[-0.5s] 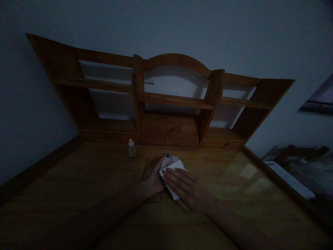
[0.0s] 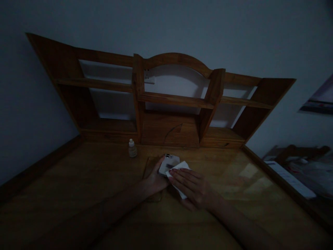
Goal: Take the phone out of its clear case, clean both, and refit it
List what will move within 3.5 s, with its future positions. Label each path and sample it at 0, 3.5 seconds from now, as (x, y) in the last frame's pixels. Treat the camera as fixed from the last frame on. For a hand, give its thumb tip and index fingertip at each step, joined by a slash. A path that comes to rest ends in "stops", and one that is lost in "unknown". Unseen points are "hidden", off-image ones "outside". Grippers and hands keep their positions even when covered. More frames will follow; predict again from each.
white tissue: (180, 178) (172, 178)
right hand: (181, 201)/(172, 179) (176, 196)/(165, 177)

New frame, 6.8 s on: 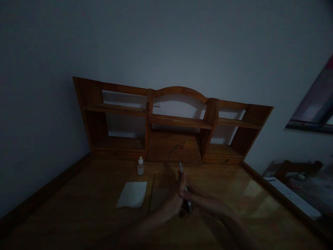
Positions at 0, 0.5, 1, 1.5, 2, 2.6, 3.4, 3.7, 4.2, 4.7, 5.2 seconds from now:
white smartphone: (185, 187) (191, 179) (203, 175) (204, 178) (202, 181) (198, 182) (197, 183) (196, 183) (193, 185) (192, 186) (193, 188)
clear phone case: (161, 194) (161, 194) (160, 198) (182, 187) (185, 188) (186, 183) (189, 184) (191, 183) (192, 186) (192, 187) (193, 189)
left hand: (190, 183)/(194, 183) (183, 169)/(185, 172) (165, 176)/(162, 174) (172, 172)/(168, 173) (173, 172)/(173, 170) (175, 170)/(175, 171) (177, 173)/(178, 172) (178, 173)/(182, 178) (178, 172)/(187, 178) (180, 175)/(188, 182) (186, 187)/(187, 181)
right hand: (184, 195)/(179, 173) (193, 181)/(184, 179) (203, 175)/(199, 171) (210, 171)/(197, 172) (202, 181)/(201, 174) (203, 177)/(203, 175) unknown

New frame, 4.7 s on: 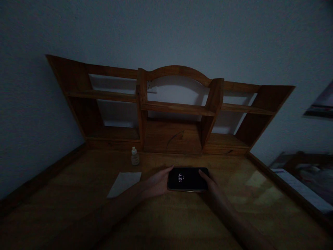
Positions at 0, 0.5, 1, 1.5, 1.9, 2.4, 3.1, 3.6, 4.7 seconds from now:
white smartphone: (188, 178) (189, 180) (189, 180) (191, 188) (191, 197) (190, 202) (188, 198) (189, 182) (188, 185)
clear phone case: (188, 180) (189, 181) (189, 181) (191, 189) (191, 198) (190, 203) (188, 199) (189, 183) (188, 186)
left hand: (176, 167)/(184, 174) (181, 180)/(183, 173) (180, 178)/(180, 172) (181, 183)/(182, 176) (181, 183)/(183, 180) (179, 184)/(181, 181) (177, 173)/(180, 175) (179, 178)/(182, 174) (180, 180)/(179, 175)
right hand: (200, 171)/(197, 170) (197, 172)/(197, 181) (198, 173)/(198, 183) (207, 163)/(208, 169) (193, 184)/(193, 190) (191, 188)/(190, 191) (191, 184)/(189, 187) (193, 174)/(190, 179) (192, 177)/(189, 178)

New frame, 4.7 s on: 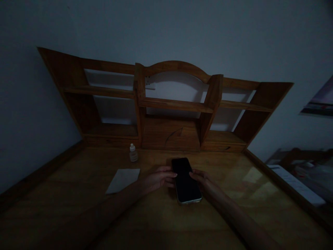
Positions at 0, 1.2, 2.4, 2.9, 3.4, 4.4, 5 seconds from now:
white smartphone: (186, 181) (184, 173) (183, 183) (185, 190) stops
clear phone case: (186, 182) (184, 174) (183, 184) (185, 191) stops
left hand: (178, 176)/(177, 172) (178, 187)/(181, 166) (178, 177)/(182, 176) (179, 177)/(181, 184) (178, 178)/(181, 184) (177, 177)/(182, 182) (178, 177)/(182, 178)
right hand: (190, 173)/(187, 174) (189, 173)/(184, 172) (187, 175)/(183, 176) (186, 178)/(183, 181) (188, 174)/(185, 185) (187, 175)/(191, 188) (188, 175)/(191, 189)

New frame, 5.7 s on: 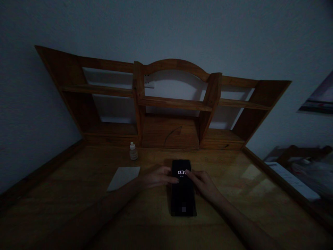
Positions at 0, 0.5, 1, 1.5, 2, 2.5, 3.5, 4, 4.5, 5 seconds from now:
right hand: (187, 171)/(190, 185) (189, 170)/(191, 184) (191, 168)/(193, 178) (192, 168)/(192, 177) (193, 168)/(193, 178) (192, 169)/(193, 178) (192, 169)/(192, 178) (191, 168)/(191, 177) (190, 169)/(190, 181) (190, 169)/(191, 182)

